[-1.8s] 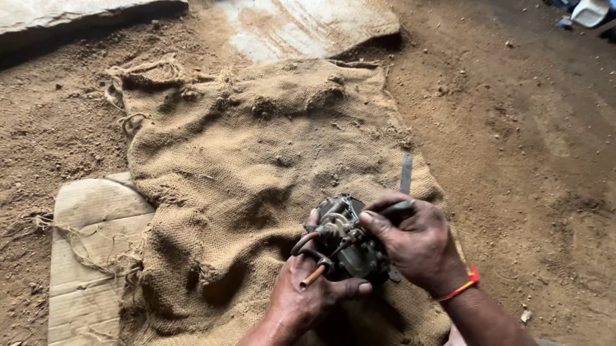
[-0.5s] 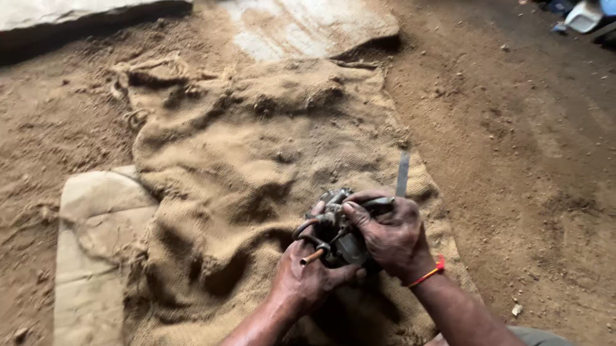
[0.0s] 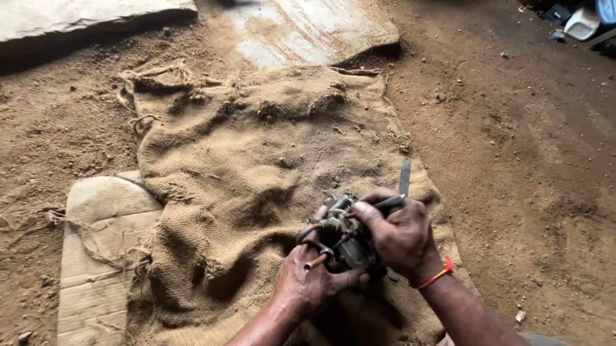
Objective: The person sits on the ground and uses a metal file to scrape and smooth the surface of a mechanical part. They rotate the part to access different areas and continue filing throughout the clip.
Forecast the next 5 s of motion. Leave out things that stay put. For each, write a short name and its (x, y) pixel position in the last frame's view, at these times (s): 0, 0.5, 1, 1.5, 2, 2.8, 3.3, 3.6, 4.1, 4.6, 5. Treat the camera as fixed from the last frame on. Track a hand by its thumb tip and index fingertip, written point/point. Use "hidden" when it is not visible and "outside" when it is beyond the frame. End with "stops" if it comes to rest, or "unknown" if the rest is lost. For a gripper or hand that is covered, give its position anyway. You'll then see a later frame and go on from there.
small thin screwdriver: (381, 205) (385, 203) (387, 204) (396, 196) (400, 197) (426, 194) (408, 229) (411, 235) (418, 248) stops
long flat metal blade (file): (404, 181) (404, 181) (404, 181) (404, 181) (404, 181) (404, 181) (404, 181) (395, 214) (412, 192) (491, 199) (475, 237)
left hand: (365, 279)/(338, 227) (366, 276)/(334, 222) (367, 276)/(342, 221) (364, 274)/(332, 215) (366, 283)/(342, 226) (362, 272)/(327, 206) (361, 274)/(336, 218) (364, 273)/(340, 215) (361, 274)/(329, 209) (360, 278)/(332, 214) (363, 277)/(337, 215)
right hand: (362, 206)/(359, 213) (364, 205)/(358, 205) (365, 205)/(359, 201) (379, 193)/(371, 198) (380, 192)/(373, 210) (418, 193)/(415, 209) (407, 240)/(419, 247) (394, 230)/(410, 236) (412, 196)/(413, 197) (382, 187)/(387, 184) (371, 203)/(369, 195)

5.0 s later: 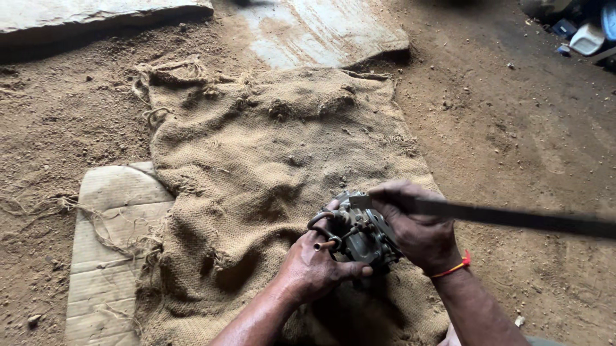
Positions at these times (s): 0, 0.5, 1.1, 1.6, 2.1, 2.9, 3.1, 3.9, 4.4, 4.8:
long flat metal blade (file): (486, 215) (492, 224) (488, 229) (500, 216) (477, 236) (494, 230) (487, 207) (492, 225) (488, 204) (487, 192)
left hand: (366, 274)/(340, 214) (369, 274)/(344, 217) (366, 274)/(337, 214) (364, 274)/(328, 203) (367, 274)/(333, 205) (368, 276)/(333, 205) (369, 277)/(341, 217) (367, 274)/(342, 220) (370, 271)/(342, 213) (368, 269)/(333, 204)
right hand: (375, 201)/(373, 193) (376, 212)/(368, 203) (376, 207)/(368, 199) (396, 184)/(396, 175) (372, 209)/(367, 201) (387, 195)/(387, 187) (382, 205)/(379, 198) (377, 207)/(374, 198) (380, 204)/(377, 196) (379, 201)/(376, 195)

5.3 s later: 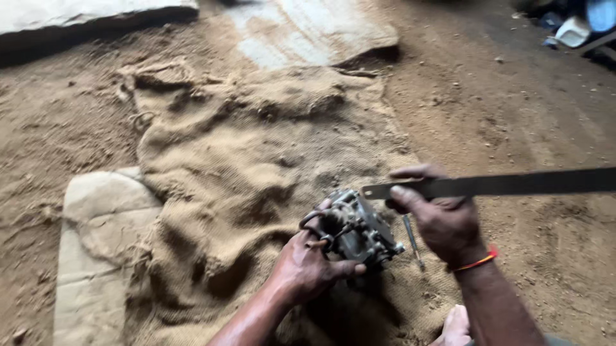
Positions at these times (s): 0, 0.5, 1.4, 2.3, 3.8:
long flat metal blade (file): (491, 185) (489, 238) (496, 224) (516, 199) (499, 207)
left hand: (361, 270)/(327, 202) (363, 271)/(325, 201) (362, 273)/(340, 210) (356, 276)/(336, 218) (351, 278)/(329, 213)
right hand: (398, 193)/(396, 182) (379, 206)/(374, 200) (376, 225)/(366, 217) (432, 190)/(425, 182) (391, 203)/(389, 194)

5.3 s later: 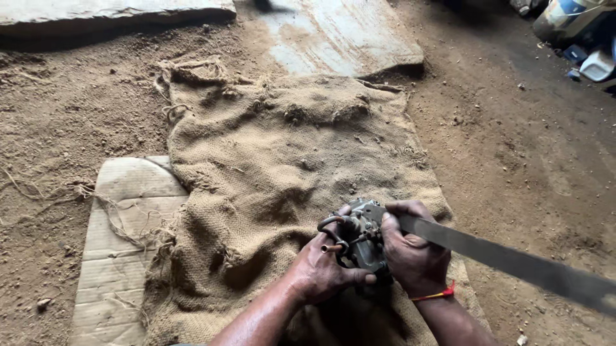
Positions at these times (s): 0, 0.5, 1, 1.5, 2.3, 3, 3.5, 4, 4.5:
long flat metal blade (file): (491, 255) (490, 254) (491, 245) (484, 256) (486, 224) (482, 221) (480, 222) (477, 231) (466, 269)
left hand: (375, 280)/(345, 208) (375, 281)/(356, 216) (374, 281)/(353, 212) (375, 280)/(357, 222) (372, 282)/(348, 204) (372, 282)/(345, 209) (376, 283)/(358, 217) (377, 282)/(355, 211) (369, 283)/(352, 230)
right hand: (389, 214)/(390, 206) (391, 220)/(392, 211) (393, 213)/(396, 208) (383, 210)/(384, 203) (387, 217)/(383, 208) (379, 220)/(374, 212) (372, 218)/(370, 207) (367, 222)/(361, 211) (363, 220)/(357, 209)

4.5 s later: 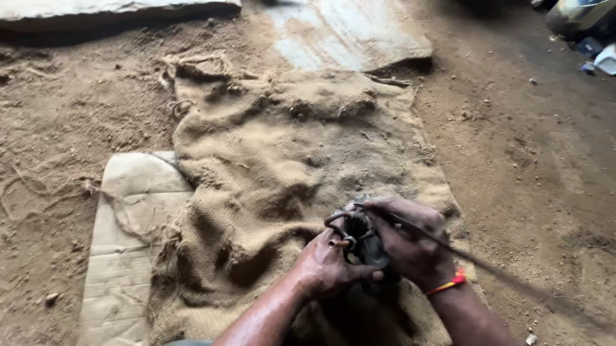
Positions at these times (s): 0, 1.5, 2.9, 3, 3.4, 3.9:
metal carburetor with tubes: (366, 238) (370, 238) (384, 243) stops
long flat metal blade (file): (481, 264) (503, 191) (479, 156) (453, 154) (469, 153) (469, 146)
left hand: (380, 277)/(363, 224) (385, 279)/(373, 214) (378, 287)/(370, 205) stops
right hand: (375, 214)/(370, 202) (386, 215)/(381, 213) (399, 210)/(409, 183) (389, 217)/(397, 194) stops

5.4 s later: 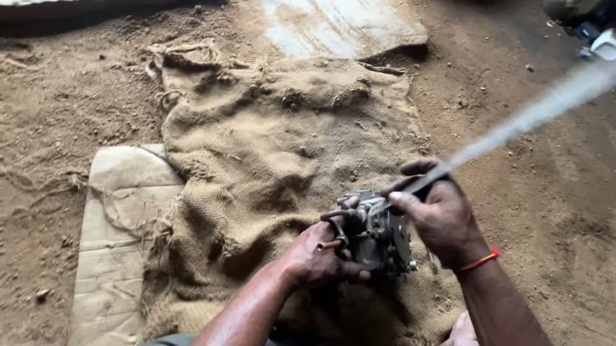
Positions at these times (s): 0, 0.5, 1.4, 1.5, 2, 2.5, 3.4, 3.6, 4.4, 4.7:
long flat metal blade (file): (491, 140) (499, 164) (485, 165) (477, 169) (479, 211) (499, 178) (505, 184) (505, 179) (504, 214) (507, 216)
left hand: (363, 279)/(359, 213) (369, 274)/(349, 196) (368, 278)/(350, 198) (365, 278)/(350, 201) (369, 276)/(363, 217) (366, 273)/(350, 198) (370, 274)/(354, 199) (371, 275)/(362, 219) (381, 271)/(354, 204) (381, 271)/(357, 210)
right hand: (395, 199)/(399, 176) (391, 201)/(398, 186) (388, 198)/(393, 187) (391, 195)/(394, 183) (371, 207)/(366, 197) (395, 197)/(394, 190) (412, 194)/(413, 188) (398, 195)/(405, 185) (389, 201)/(396, 198) (397, 200)/(403, 200)

